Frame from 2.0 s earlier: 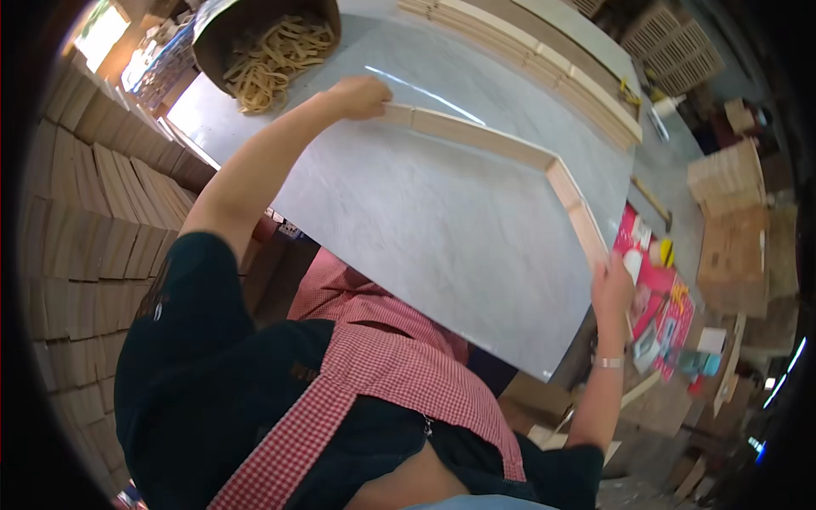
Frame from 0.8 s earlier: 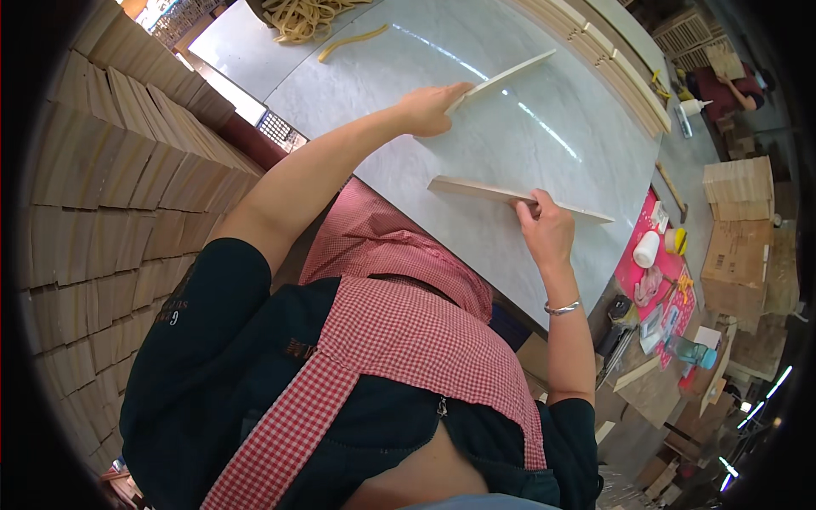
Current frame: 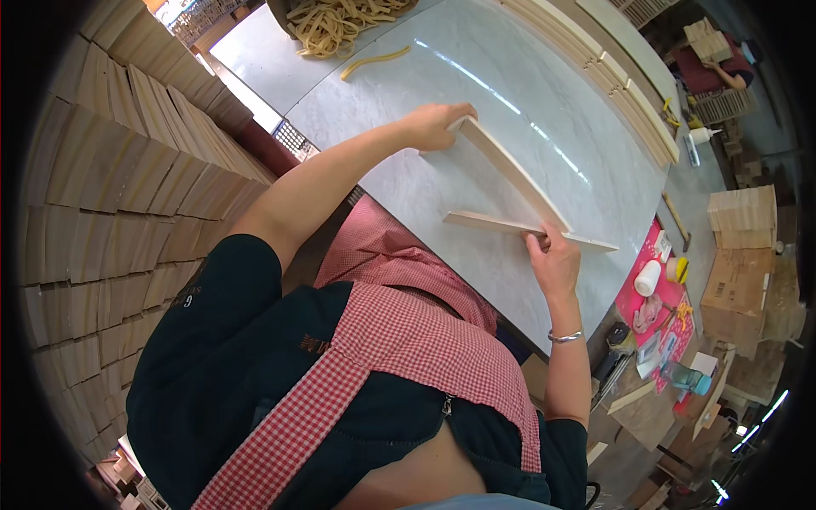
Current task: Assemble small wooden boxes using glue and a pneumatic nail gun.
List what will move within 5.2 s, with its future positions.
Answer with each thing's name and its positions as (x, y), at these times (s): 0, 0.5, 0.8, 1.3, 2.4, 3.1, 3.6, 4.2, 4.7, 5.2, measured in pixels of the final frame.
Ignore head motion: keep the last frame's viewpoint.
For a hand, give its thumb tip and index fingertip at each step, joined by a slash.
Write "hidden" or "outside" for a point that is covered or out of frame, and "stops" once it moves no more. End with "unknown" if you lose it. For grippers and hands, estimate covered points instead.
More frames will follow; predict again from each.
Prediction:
folding wooden side strip: (507, 166) (518, 151) (524, 153) (528, 154) (529, 159) (518, 187) (545, 195) stops
folding wooden side strip: (520, 229) (504, 204) (513, 206) (519, 208) (511, 203) (489, 228) (517, 235) (507, 227) (514, 235) (514, 235)
tan rubber band: (374, 59) (374, 59) (374, 59) (374, 59) (374, 59) (374, 59) (374, 59) (374, 59) (375, 63) (521, 255)
left hand: (441, 136)/(471, 122) (475, 153)/(471, 127) (457, 180)/(473, 119) (428, 183)/(458, 124) (419, 180)/(451, 123) (417, 197)/(460, 137) (453, 197)/(498, 148) (441, 193)/(486, 143) (379, 69)/(376, 66) (504, 261)/(504, 254)
right hand: (531, 239)/(540, 230) (519, 217)/(530, 214) (520, 216)/(533, 214) (595, 236)/(594, 251) (563, 219)/(581, 196) (542, 283)/(576, 238) (558, 294)/(596, 249) (556, 290)/(590, 246) (583, 285)/(603, 265) (516, 266)/(515, 260)

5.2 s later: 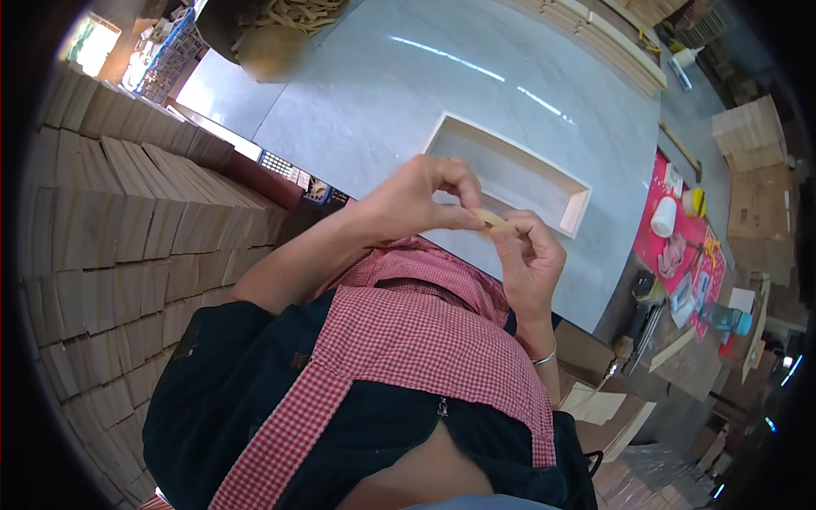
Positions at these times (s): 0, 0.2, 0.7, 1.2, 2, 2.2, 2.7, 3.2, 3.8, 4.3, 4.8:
folding wooden side strip: (515, 149) (515, 149) (515, 149) (515, 149) (513, 153) (515, 150) (496, 133) (503, 140) (493, 140) (498, 142) (479, 136)
folding wooden side strip: (502, 201) (502, 201) (502, 201) (502, 201) (486, 200) (486, 197) (477, 184) (483, 191) stops
tan rubber band: (491, 219) (474, 238) (502, 205) (500, 171) (482, 203) (483, 200) (475, 185) (481, 193) (476, 195) hidden hidden
left hand: (481, 229)/(478, 222) (450, 235)/(442, 231) (419, 212)/(393, 187) (408, 173)/(405, 139) (410, 155)/(410, 151) (413, 143)/(413, 137) (408, 115)/(409, 109) (404, 165)/(419, 102) (400, 171)/(412, 105) (398, 171)/(422, 105) (368, 137)/(370, 122)
right hand: (494, 232)/(493, 226) (482, 262)/(486, 261) (539, 281)/(582, 275) (566, 252)/(596, 243) (575, 227)/(577, 223) (581, 220)/(580, 214) (577, 182)/(567, 182) (555, 233)/(579, 174) (552, 235)/(571, 170) (553, 232)/(582, 173) (661, 211)/(676, 223)

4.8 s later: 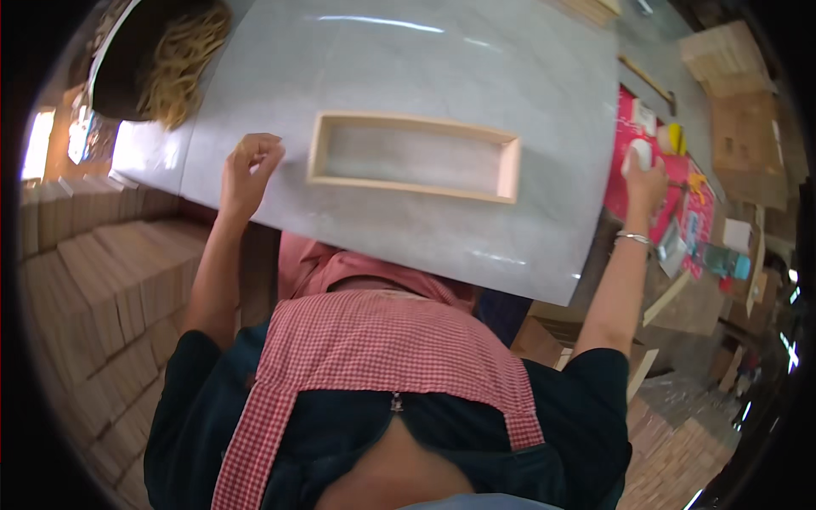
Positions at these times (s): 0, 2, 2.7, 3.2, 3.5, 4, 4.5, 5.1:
white glue bottle with red nozzle: (636, 157) (380, 133) (464, 150) (547, 176) (569, 186) (566, 243) (398, 209) (461, 225)
left hand: (278, 160)/(277, 142) (337, 185)/(328, 159) (330, 184)/(322, 158) (326, 183)/(318, 158) (325, 184)/(316, 157) (324, 180)/(316, 155) (332, 179)/(324, 157) (330, 180)/(323, 157)
right hand: (632, 152)/(651, 161) (383, 143)/(417, 107) (462, 154)/(500, 130) (543, 176)/(577, 165) (564, 187)/(599, 180) (562, 245)/(596, 233) (399, 218)/(433, 184) (455, 231)/(493, 205)

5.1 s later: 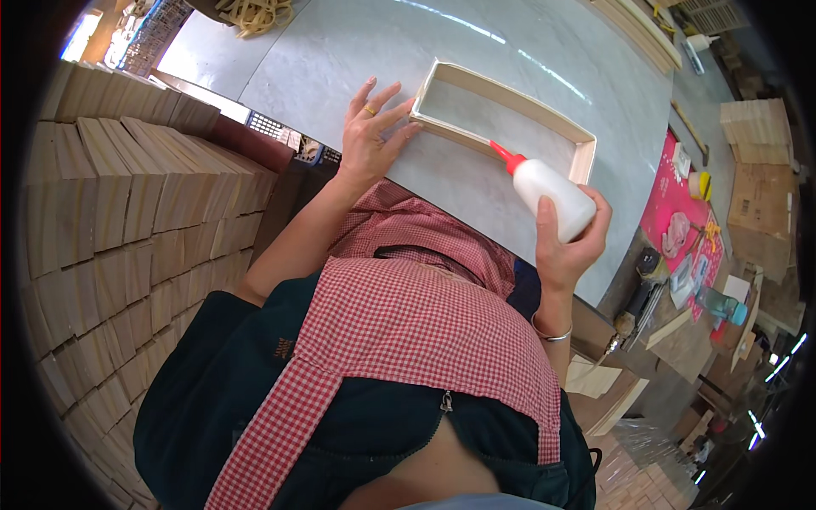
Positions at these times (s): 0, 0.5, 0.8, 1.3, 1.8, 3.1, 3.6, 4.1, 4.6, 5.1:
white glue bottle with red nozzle: (551, 196) (605, 243) (617, 252) (671, 205) (672, 198) stops
thin rectangular wooden panel: hidden hidden hidden hidden hidden (696, 222) (509, 135) (499, 135) (497, 135) (509, 142)
left hand: (415, 128)/(416, 104) (406, 127)/(407, 103) (406, 125)/(408, 101) (386, 130)/(390, 109) (378, 113)/(385, 54) (373, 128)/(397, 71) (407, 122)/(412, 100) (413, 116)/(414, 104) (413, 115)/(411, 105) (406, 112)/(405, 102)
right hand: (543, 201)/(580, 188) (600, 245)/(630, 243) (614, 253)/(637, 253) (667, 207)/(677, 224) (681, 260)/(683, 269) (639, 260)/(690, 276) (561, 215)/(587, 147) (551, 205)/(567, 138) (543, 202)/(556, 142) (577, 239)/(585, 231)

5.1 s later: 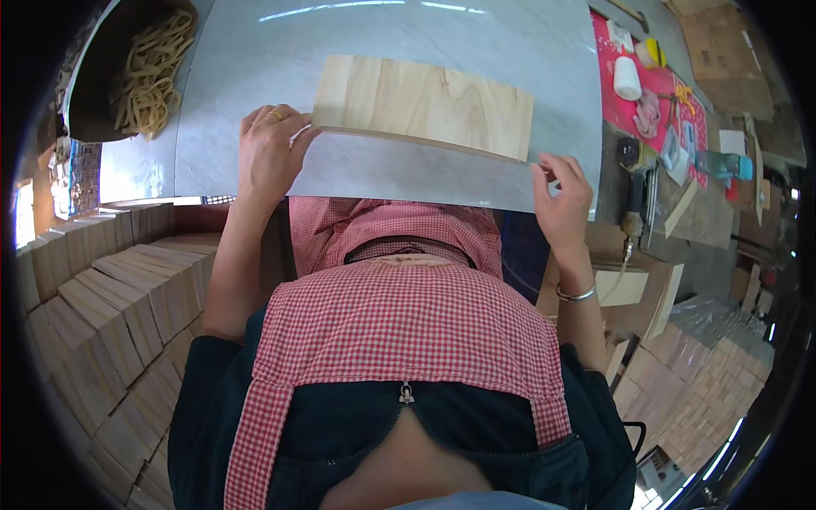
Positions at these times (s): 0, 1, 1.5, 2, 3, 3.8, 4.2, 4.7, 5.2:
thin rectangular wooden panel: (423, 105) (437, 101) (428, 101) (428, 103) (434, 100) (452, 101) (457, 103) (454, 92) (446, 92)
yellow pneumatic nail gun: (632, 172) (632, 172) (633, 166) (627, 171) (604, 162) (557, 135) (562, 138) (506, 139) (461, 142)
left hand: (313, 129)/(307, 120) (318, 142)/(309, 129) (492, 131)/(480, 92) (493, 125)/(489, 87) (402, 119)/(404, 80) (404, 122)/(412, 82) (404, 121)/(413, 81) (374, 151)/(366, 107) (380, 153)/(371, 105)
right hand: (539, 166)/(544, 153) (551, 147)/(554, 137) (622, 187)/(641, 184) (615, 192)/(620, 194) (581, 192)/(590, 186) (551, 174)/(562, 163) (551, 179)/(564, 178) (499, 183)/(514, 161) (455, 194)/(468, 172)

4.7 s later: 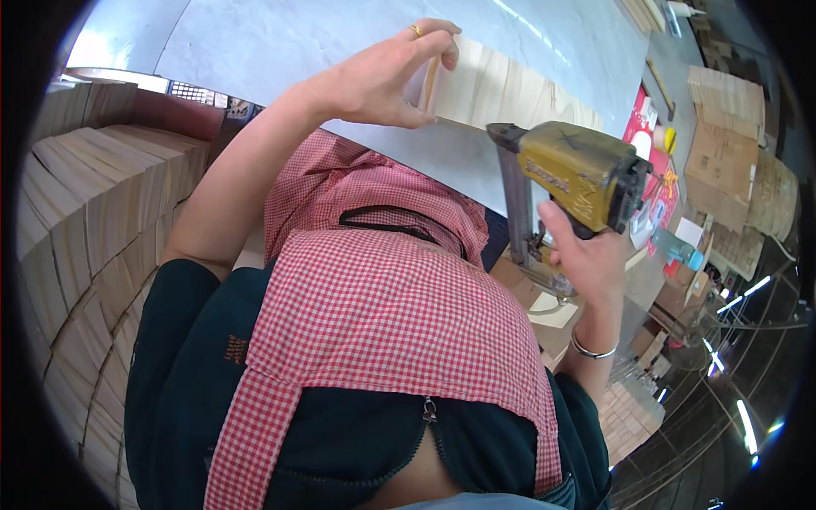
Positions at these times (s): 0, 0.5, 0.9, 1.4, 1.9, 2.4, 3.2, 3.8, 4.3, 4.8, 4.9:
folding wooden side strip: hidden hidden hidden (469, 76) (463, 77) (462, 79) (466, 89) (466, 116) hidden hidden hidden
thin rectangular wooden panel: (520, 97) (515, 94) (498, 76) (508, 63) (507, 73) (507, 73) (511, 80) (507, 90) (463, 68) stops
yellow pneumatic nail gun: (574, 176) (542, 161) (537, 173) (580, 221) (555, 224) (565, 206) (588, 202) (605, 215) (625, 197) (620, 174) (621, 178)
left hand: (417, 111)/(438, 66) (421, 116)/(443, 67) (420, 130)/(421, 41) (461, 7)/outside (488, 16)/outside outside (484, 5)/outside (481, 89)/(559, 70) (500, 107)/(509, 49) (493, 107)/(511, 46) (493, 99)/(518, 40)
right hand: (546, 206)/(559, 191) (509, 200)/(520, 183) (504, 209)/(519, 190) (554, 243)/(566, 230) (527, 242)/(543, 230) (539, 230)/(553, 220) (563, 224)/(571, 222) (581, 233)/(585, 237) (598, 211)/(601, 214) (593, 195)/(598, 200) (593, 195)/(598, 198)

